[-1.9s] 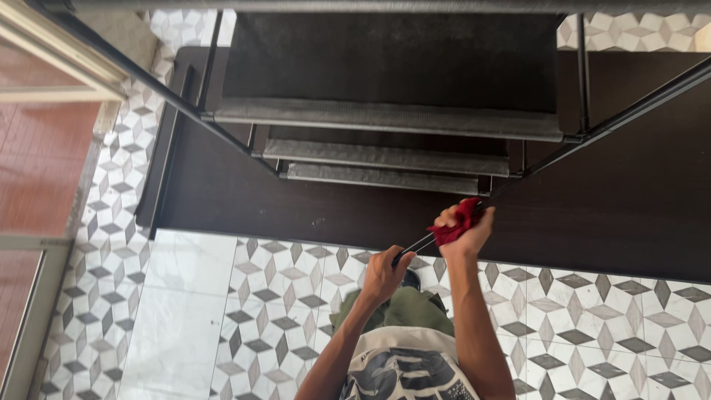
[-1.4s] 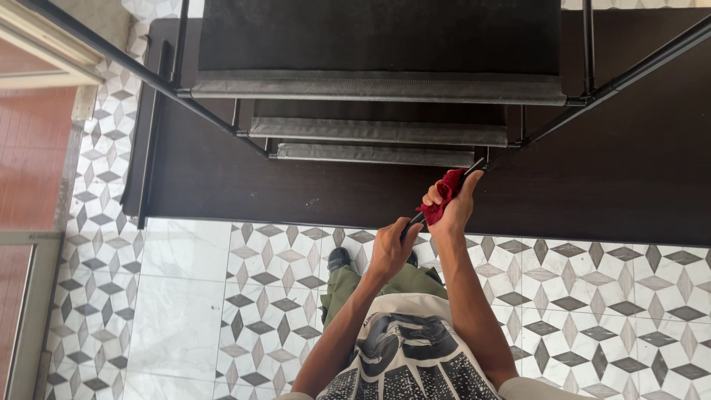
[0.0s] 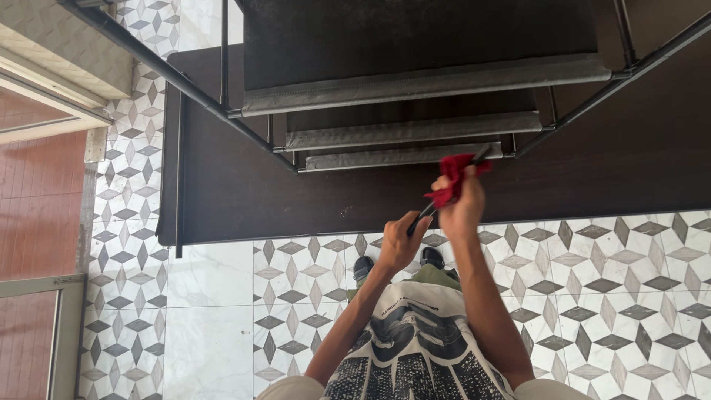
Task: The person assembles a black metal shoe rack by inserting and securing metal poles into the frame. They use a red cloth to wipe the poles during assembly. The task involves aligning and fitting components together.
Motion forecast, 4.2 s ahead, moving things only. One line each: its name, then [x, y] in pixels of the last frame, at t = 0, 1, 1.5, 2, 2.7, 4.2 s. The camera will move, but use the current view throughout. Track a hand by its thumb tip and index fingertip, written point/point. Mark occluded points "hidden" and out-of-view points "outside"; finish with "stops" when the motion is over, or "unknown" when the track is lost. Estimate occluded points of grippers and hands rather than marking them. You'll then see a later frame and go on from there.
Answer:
pair of short black metal poles: [449, 190] [416, 188] [412, 188] [416, 184] [426, 204] [423, 186]
red cloth: [454, 178] [422, 170] [436, 146] [415, 175] [450, 170] [415, 189]
left hand: [428, 219]/[424, 220] [403, 220]/[402, 216] [397, 223]/[396, 220] [396, 214]/[397, 233] [391, 233]/[398, 243] [401, 218]/[404, 220]
right hand: [475, 168]/[459, 168] [430, 171]/[424, 160] [441, 142]/[436, 135] [431, 170]/[411, 167] [466, 162]/[448, 161] [434, 179]/[415, 187]

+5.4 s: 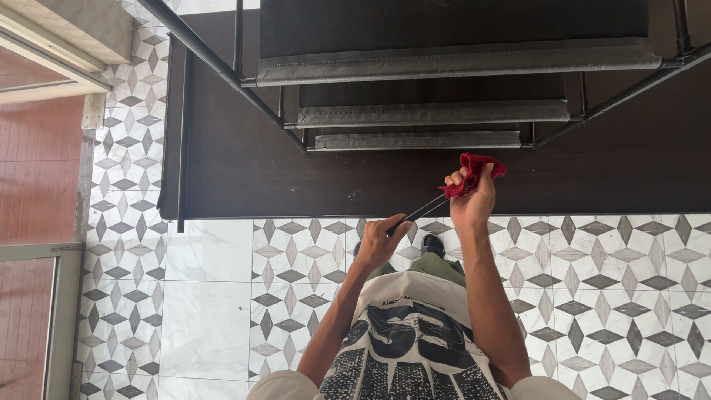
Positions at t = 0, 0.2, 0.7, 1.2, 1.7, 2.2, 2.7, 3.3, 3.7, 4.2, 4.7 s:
pair of short black metal poles: [434, 203] [430, 200] [420, 199] [424, 187] [422, 183] [432, 204] [437, 203] [444, 197] [451, 176] [448, 182] [407, 204]
red cloth: [472, 173] [464, 167] [461, 161] [431, 170] [415, 183] [463, 177] [479, 173] [476, 167] [445, 179] [445, 180] [413, 207]
left hand: [409, 223]/[407, 218] [410, 221]/[406, 215] [402, 219]/[396, 212] [402, 213]/[399, 208] [405, 215]/[403, 209] [413, 221]/[411, 218] [412, 219]/[411, 220] [409, 211]/[410, 236] [417, 203]/[422, 226] [420, 209]/[423, 211] [396, 201]/[404, 185]
right hand: [496, 163]/[474, 166] [481, 165]/[461, 160] [476, 161]/[462, 151] [468, 171]/[442, 157] [434, 180]/[425, 167] [483, 170]/[462, 165] [503, 165]/[482, 163] [506, 165]/[479, 153] [471, 177]/[445, 165] [459, 172]/[440, 173] [404, 211]/[410, 204]

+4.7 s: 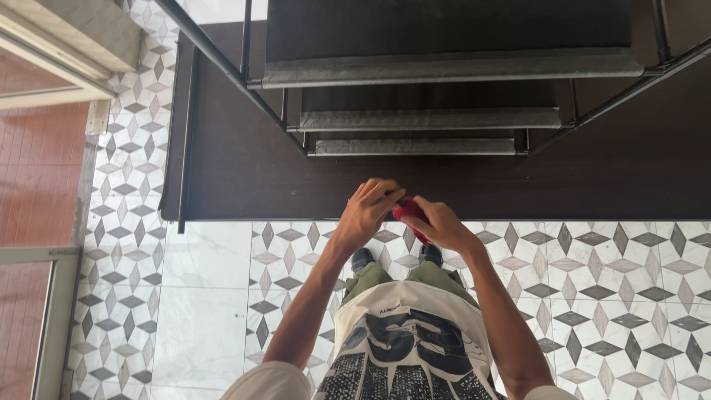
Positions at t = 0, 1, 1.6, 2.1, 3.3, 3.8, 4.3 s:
pair of short black metal poles: [407, 211] [426, 201] [442, 195] [433, 202] [430, 196] [421, 201] [424, 208]
red cloth: [412, 214] [439, 199] [462, 193] [450, 195] [417, 201] [451, 191] [419, 207]
left hand: [396, 208]/[404, 191] [401, 202]/[398, 200] [417, 200]/[412, 193] [417, 208]/[405, 212] [416, 198]/[404, 211] [400, 203]/[388, 215] [413, 203]/[399, 218]
right hand: [403, 218]/[409, 212] [436, 207]/[438, 193] [459, 203]/[463, 185] [450, 204]/[450, 188] [418, 209]/[418, 193] [448, 201]/[450, 182] [420, 215]/[417, 198]

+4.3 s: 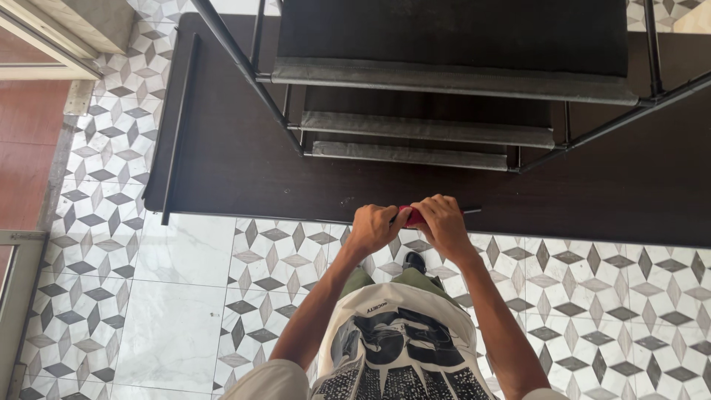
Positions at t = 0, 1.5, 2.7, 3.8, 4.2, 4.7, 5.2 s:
pair of short black metal poles: [418, 217] [404, 213] [413, 222] [397, 222] [410, 223] [398, 221] [407, 222]
red cloth: [413, 216] [433, 208] [402, 226] [423, 218] [394, 227] [421, 219] [397, 225]
left hand: [408, 211]/[393, 224] [378, 203]/[365, 224] [397, 214]/[387, 232] [371, 213]/[359, 235] [387, 213]/[382, 231] [372, 210]/[361, 233] [384, 213]/[375, 232]
right hand: [413, 224]/[412, 206] [434, 216]/[435, 199] [399, 232]/[404, 219] [415, 228]/[424, 212] [393, 235]/[397, 222] [414, 227]/[423, 212] [395, 235]/[398, 219]

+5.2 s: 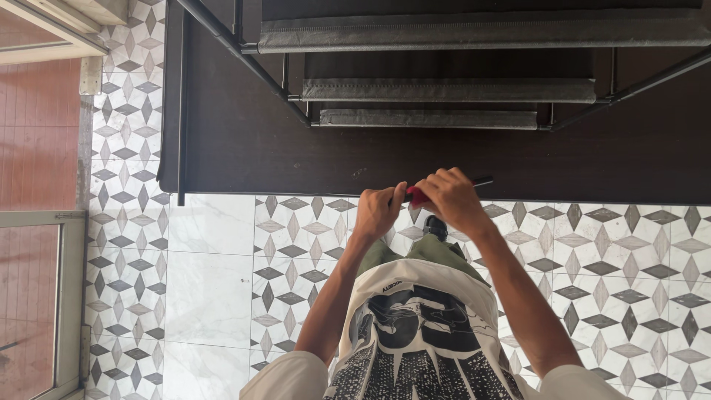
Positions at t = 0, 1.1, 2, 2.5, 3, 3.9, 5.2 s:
pair of short black metal poles: [429, 192] [424, 190] [416, 182] [452, 178] [453, 187] [460, 190] [459, 176]
red cloth: [418, 196] [438, 185] [500, 160] [472, 177] [482, 166] [494, 164] [463, 173]
left hand: [404, 185]/[395, 205] [398, 180]/[389, 204] [376, 186]/[379, 208] [402, 188]/[410, 210] [417, 198]/[416, 217] [432, 207]/[424, 219] [437, 199]/[429, 213]
right hand: [417, 206]/[419, 188] [431, 195]/[437, 177] [490, 161]/[494, 144] [505, 166]/[464, 146] [514, 160]/[485, 147] [526, 164]/[496, 156] [492, 166]/[460, 160]

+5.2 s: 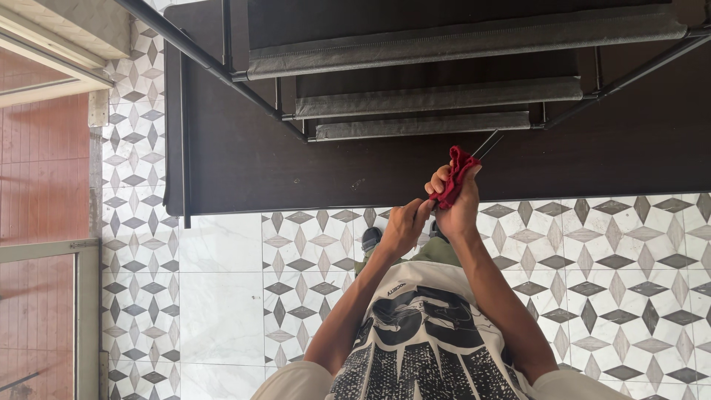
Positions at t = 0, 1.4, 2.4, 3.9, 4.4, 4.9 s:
pair of short black metal poles: [452, 179] [456, 189] [461, 176] [408, 185] stops
red cloth: [455, 176] [490, 162] [468, 168] [416, 191] [429, 192] [443, 186]
left hand: [431, 203]/[425, 217] [434, 212]/[428, 218] [438, 207]/[433, 209] [378, 173]/[374, 168] [368, 175]/[365, 169] [363, 176]/[361, 171]
right hand: [483, 167]/[452, 163] [520, 161]/[488, 148] [498, 162]/[464, 165] [406, 199]/[414, 184] [419, 201]/[424, 182] [435, 192]/[440, 172]

